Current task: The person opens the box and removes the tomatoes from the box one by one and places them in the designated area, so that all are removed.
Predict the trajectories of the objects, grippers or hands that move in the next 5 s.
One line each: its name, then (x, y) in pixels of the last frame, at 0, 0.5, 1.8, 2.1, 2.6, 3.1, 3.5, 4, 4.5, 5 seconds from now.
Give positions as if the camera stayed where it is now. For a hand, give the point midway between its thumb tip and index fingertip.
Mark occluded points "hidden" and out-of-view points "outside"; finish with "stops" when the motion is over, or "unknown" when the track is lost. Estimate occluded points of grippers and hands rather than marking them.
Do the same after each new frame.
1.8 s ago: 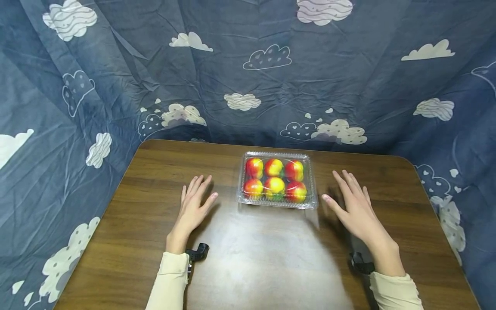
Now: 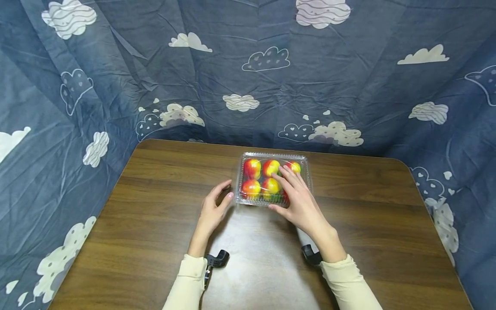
left hand: (239, 187) (242, 193) (243, 199) stops
right hand: (277, 191) (273, 192) (273, 193) (273, 193) (273, 192) (273, 190) (277, 188) (284, 184) (291, 174) (299, 166)

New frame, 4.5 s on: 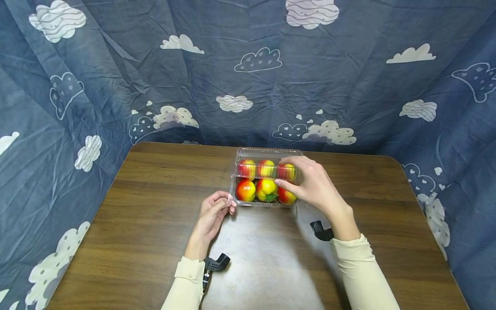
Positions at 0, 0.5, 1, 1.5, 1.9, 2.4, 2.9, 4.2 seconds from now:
right hand: (285, 174) (292, 165) (298, 155) (305, 148) (311, 145) (310, 143) (310, 144) (308, 148)

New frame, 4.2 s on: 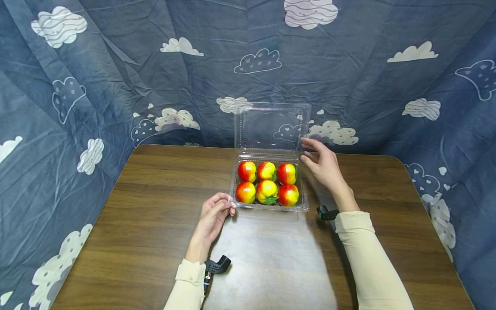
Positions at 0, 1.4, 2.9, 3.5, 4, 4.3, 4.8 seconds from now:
right hand: (308, 149) (307, 156) (305, 158) (305, 159) (305, 160) (306, 161) (307, 164)

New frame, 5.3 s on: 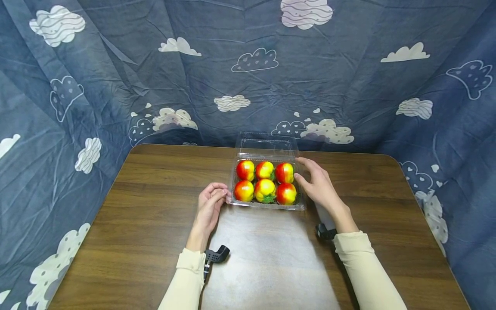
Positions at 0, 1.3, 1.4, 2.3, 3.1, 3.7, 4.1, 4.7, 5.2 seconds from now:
red and yellow tomato: (286, 194) (286, 194) (286, 194) (286, 193) (289, 187) (292, 181) (293, 180) (286, 192) (289, 190)
left hand: (233, 189) (240, 179) stops
right hand: (302, 167) (297, 184) (296, 186) (292, 191) (294, 184) (296, 179) (298, 176) (301, 179) (294, 188)

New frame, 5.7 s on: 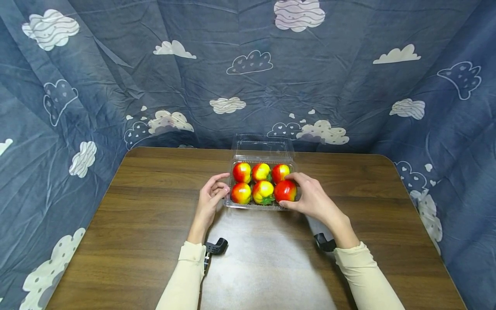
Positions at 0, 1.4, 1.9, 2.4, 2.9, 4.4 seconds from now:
red and yellow tomato: (285, 191) (294, 179) (299, 177) (308, 174) (316, 174) (311, 179)
right hand: (289, 190) (297, 177) (299, 176) (308, 172) (315, 171) (314, 174)

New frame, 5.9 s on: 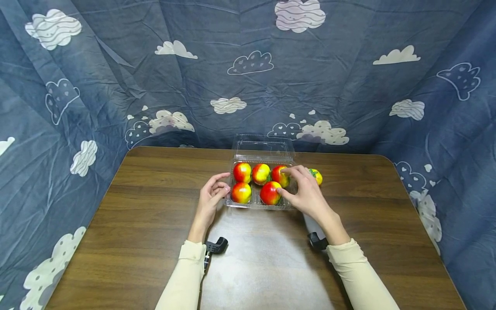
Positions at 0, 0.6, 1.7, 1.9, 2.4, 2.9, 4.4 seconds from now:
red and yellow tomato: (270, 193) (268, 193) (263, 193) (263, 192) (263, 192) (265, 188) (294, 175)
right hand: (287, 181) (282, 188) (272, 191) (271, 191) (271, 191) (272, 186) (298, 173)

